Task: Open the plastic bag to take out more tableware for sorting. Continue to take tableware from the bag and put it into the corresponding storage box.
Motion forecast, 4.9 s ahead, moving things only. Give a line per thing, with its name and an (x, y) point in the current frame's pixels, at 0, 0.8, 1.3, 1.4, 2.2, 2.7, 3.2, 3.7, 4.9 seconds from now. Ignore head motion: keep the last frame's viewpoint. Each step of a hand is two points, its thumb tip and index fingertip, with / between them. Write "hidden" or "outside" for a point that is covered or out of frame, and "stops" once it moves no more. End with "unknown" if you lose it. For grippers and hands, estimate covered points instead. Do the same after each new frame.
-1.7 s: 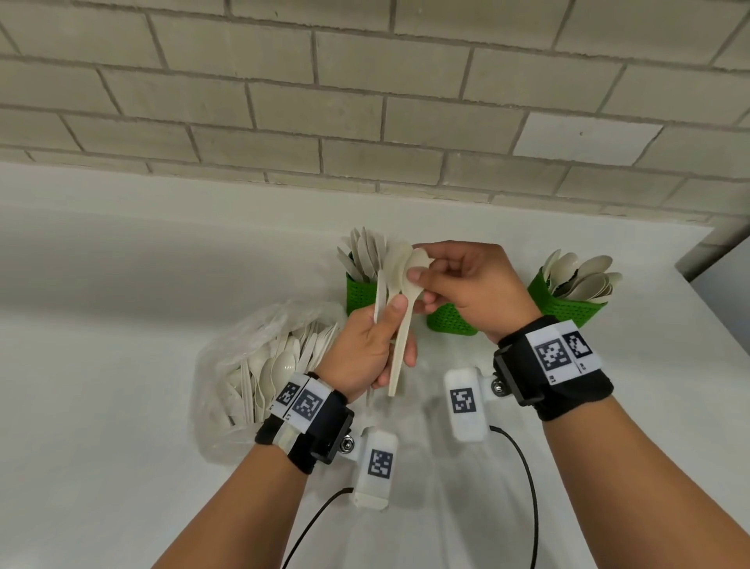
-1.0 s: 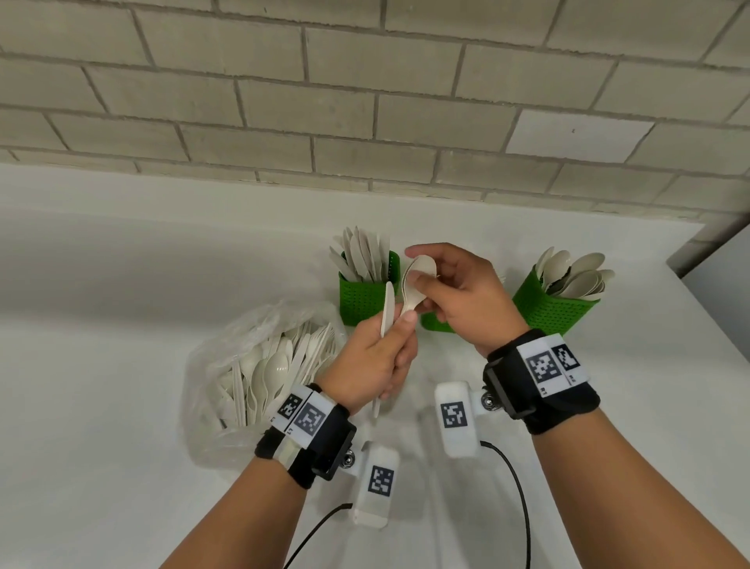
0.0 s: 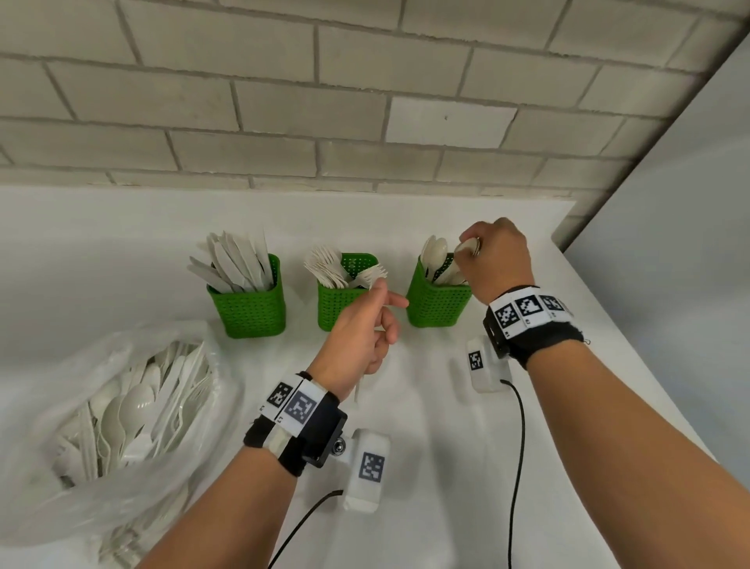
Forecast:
white plastic knife: (363, 340) (356, 339) (247, 271) (243, 269) hidden hidden hidden hidden hidden
clear plastic bag of cutlery: (117, 429) (117, 429) (117, 429) (117, 429) (104, 440) (127, 422) (114, 438) (130, 432) (130, 432)
bunch of mixed white plastic cutlery: hidden hidden hidden hidden hidden (139, 385) (113, 415) (97, 328) (86, 355)
left hand: (378, 278)/(406, 303) (364, 293)/(380, 318) (141, 328)/(137, 311) (93, 341)/(92, 330) (42, 450)/(66, 371) (105, 458)/(83, 374) (61, 500)/(74, 386) (102, 418)/(1, 322) (119, 344)/(94, 334)
right hand: (470, 245)/(464, 240) (361, 283)/(361, 280) (254, 228)/(237, 220) (243, 237)/(229, 230) (141, 422)/(61, 415) (148, 438)/(169, 443) (133, 406)/(122, 395) (25, 337)/(49, 316) (119, 400)/(162, 387)

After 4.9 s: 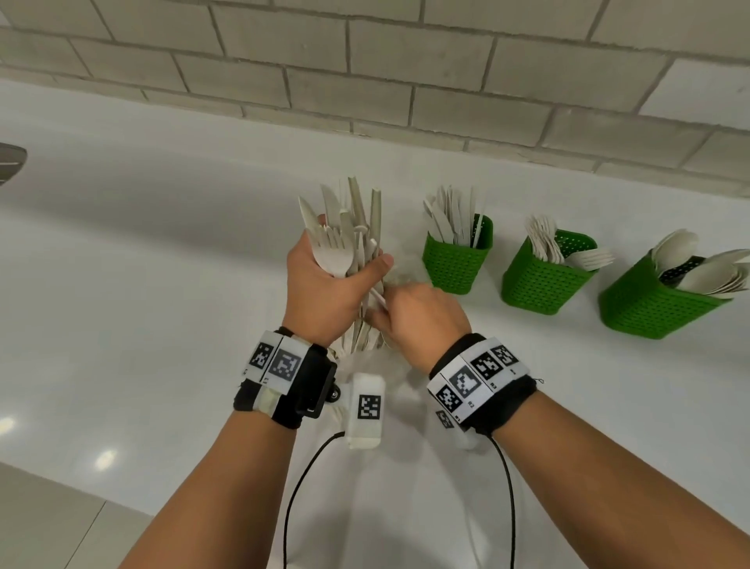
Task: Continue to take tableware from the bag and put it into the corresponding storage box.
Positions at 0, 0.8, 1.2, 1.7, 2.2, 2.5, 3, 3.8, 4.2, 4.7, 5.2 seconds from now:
bunch of mixed white plastic cutlery: (349, 264) (514, 293) (545, 340) (516, 327) (508, 317) (538, 337) (529, 345) (502, 341) (510, 335) (516, 339) (506, 339)
handful of white plastic spoons, forks and knives: hidden hidden hidden hidden hidden (589, 345) (578, 339) (536, 387) (582, 334) (611, 329) (574, 345)
left hand: (379, 261)/(360, 249) (548, 312)/(543, 304) (572, 380)/(560, 344) (543, 361)/(545, 331) (538, 331)/(543, 329) (576, 355)/(578, 335) (559, 362)/(569, 344) (530, 357)/(532, 345) (544, 355)/(551, 329) (543, 351)/(562, 343) (543, 352)/(542, 347)
right hand: (361, 307)/(386, 308) (501, 345)/(511, 309) (541, 384)/(539, 364) (507, 375)/(510, 353) (566, 336)/(566, 335) (599, 310)/(595, 316) (583, 322)/(582, 320) (541, 389)/(551, 402) (548, 317)/(555, 337) (571, 301)/(557, 313) (543, 369)/(548, 340)

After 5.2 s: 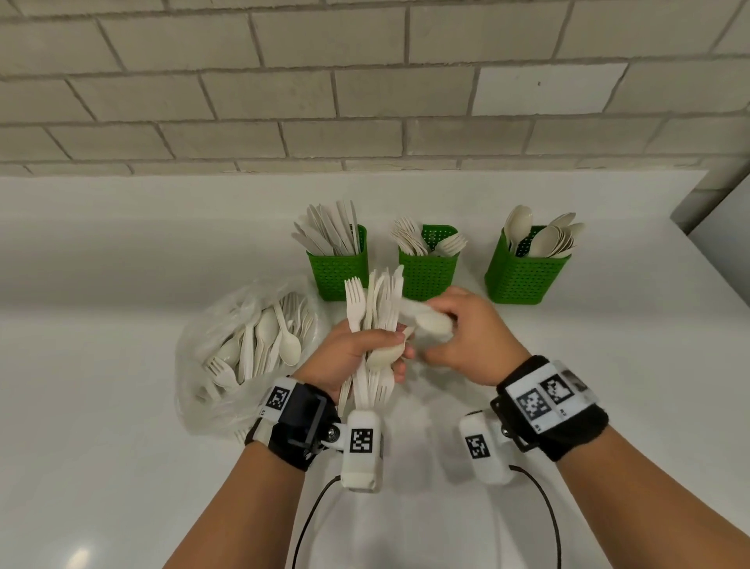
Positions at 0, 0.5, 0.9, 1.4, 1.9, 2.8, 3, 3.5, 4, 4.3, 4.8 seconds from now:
bunch of mixed white plastic cutlery: (374, 332) (366, 325) (374, 329) (372, 332) (371, 332) (356, 321) (359, 321) (369, 330) (371, 335) (354, 326) (350, 320)
handful of white plastic spoons, forks and knives: (436, 324) (451, 317) (443, 288) (461, 283) (442, 282) (446, 313) (467, 290) (441, 288) (436, 288) (469, 281) (422, 303)
left hand: (403, 337)/(410, 332) (397, 321)/(403, 315) (405, 327)/(411, 314) (399, 332)/(405, 324) (402, 334)/(407, 326) (382, 317)/(387, 322) (386, 316)/(389, 317) (399, 325)/(403, 321) (403, 329)/(408, 330) (386, 321)/(390, 325) (376, 302)/(386, 314)
right hand: (415, 352)/(414, 325) (417, 318)/(421, 332) (399, 297)/(405, 307) (427, 273)/(424, 289) (405, 288)/(413, 300) (412, 308)/(430, 326) (430, 284)/(426, 283) (413, 276)/(414, 284) (395, 297)/(408, 305) (421, 282)/(435, 275) (400, 328)/(427, 319)

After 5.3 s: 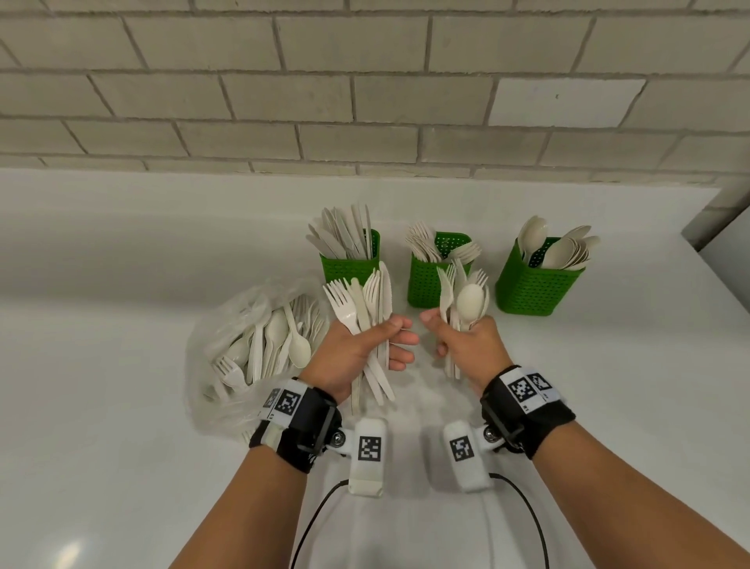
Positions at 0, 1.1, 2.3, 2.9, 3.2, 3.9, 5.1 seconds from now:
bunch of mixed white plastic cutlery: (366, 328) (375, 340) (348, 333) (355, 337) (370, 347) (364, 331) (322, 281)
handful of white plastic spoons, forks and knives: (461, 312) (438, 293) (470, 291) (459, 291) (428, 292) (503, 268) (438, 303)
left hand: (397, 320)/(408, 325) (411, 333)/(422, 336) (380, 317)/(395, 317) (392, 327)/(407, 328) (414, 342)/(424, 346) (390, 314)/(403, 326) (287, 220)/(303, 239)
right hand: (421, 314)/(425, 321) (391, 308)/(401, 308) (413, 306)/(431, 300) (412, 297)/(416, 298) (391, 312)/(403, 317) (460, 249)/(467, 252) (386, 359)/(382, 300)

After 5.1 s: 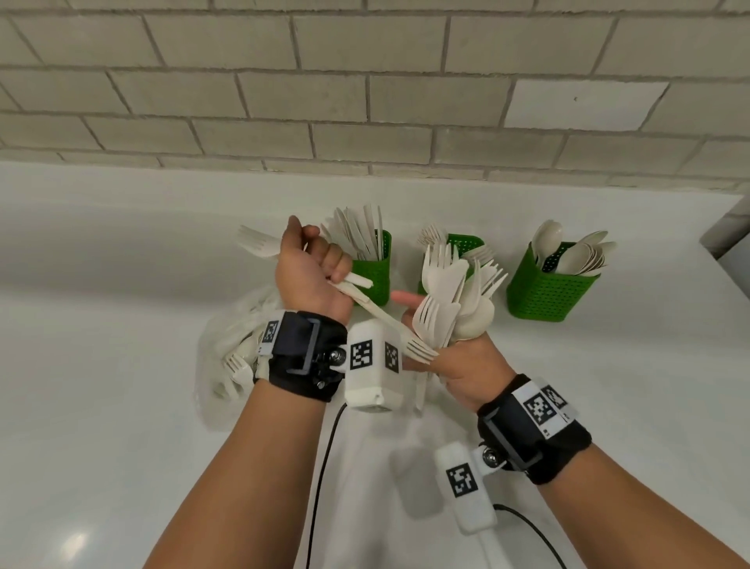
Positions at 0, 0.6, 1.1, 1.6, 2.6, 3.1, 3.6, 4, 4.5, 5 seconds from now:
bunch of mixed white plastic cutlery: (334, 282) (347, 284) (415, 312) (417, 333) (388, 321) (397, 316) (399, 307) (403, 303) (406, 305) (402, 296)
handful of white plastic spoons, forks and knives: (451, 307) (490, 284) hidden hidden hidden hidden hidden hidden hidden hidden
bunch of white plastic knives: hidden hidden hidden hidden hidden hidden (497, 240) (470, 243) (488, 218) (524, 229)
left hand: (301, 220)/(316, 239) (372, 259)/(380, 286) (436, 325)/(426, 296) (445, 354)/(436, 326) (418, 349)/(420, 339) (424, 337)/(427, 333) (422, 328)/(428, 323) (431, 327)/(435, 318) (426, 331)/(432, 322) (404, 321)/(419, 319)
right hand: (397, 362)/(395, 303) (430, 291)/(458, 274) (390, 349)/(394, 309) (403, 358)/(397, 348) (444, 289)/(436, 281) (407, 289)/(411, 286) (525, 190)/(514, 194) (430, 233)/(428, 253) (445, 211)/(450, 234) (522, 181)/(510, 201)

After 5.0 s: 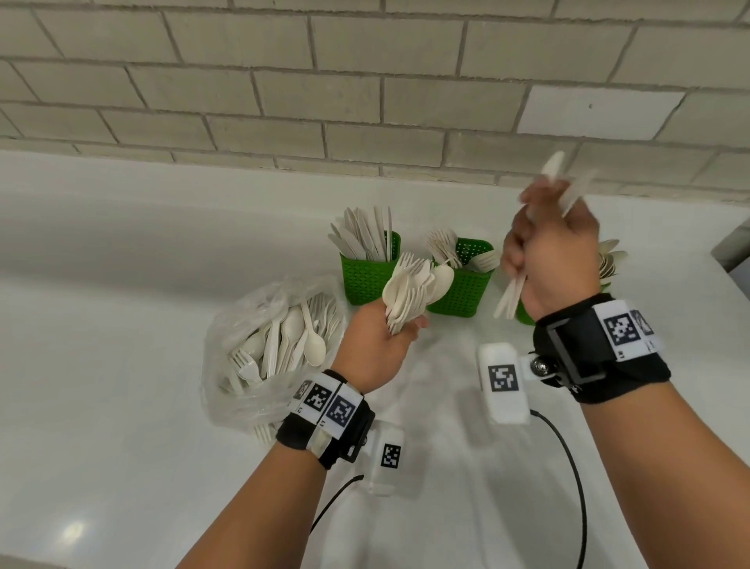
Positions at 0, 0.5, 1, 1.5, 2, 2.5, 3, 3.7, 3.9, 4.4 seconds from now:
bunch of mixed white plastic cutlery: (410, 298) (399, 294) (402, 292) (406, 299) (363, 299) (388, 290) (374, 292) (386, 294) (391, 293) (369, 283)
bunch of white plastic knives: (537, 235) (473, 250) (475, 245) (485, 233) (538, 238) (474, 291) (488, 281) (458, 246) (455, 243) (489, 259)
left hand: (411, 323)/(426, 321) (406, 309)/(404, 304) (406, 313)/(405, 303) (424, 317)/(423, 310) (397, 296)/(391, 296) (426, 299)/(412, 301) (422, 303)/(403, 300) (413, 308)/(403, 313) (411, 304)/(401, 298) (405, 292)/(395, 299)
right hand: (537, 187)/(523, 206) (422, 269)/(438, 279) (432, 244)/(439, 260) (445, 225)/(456, 242) (513, 204)/(518, 215) (441, 260)/(444, 269) (446, 251)/(453, 277) (414, 255)/(415, 258) (412, 254)/(412, 259) (450, 230)/(457, 269)

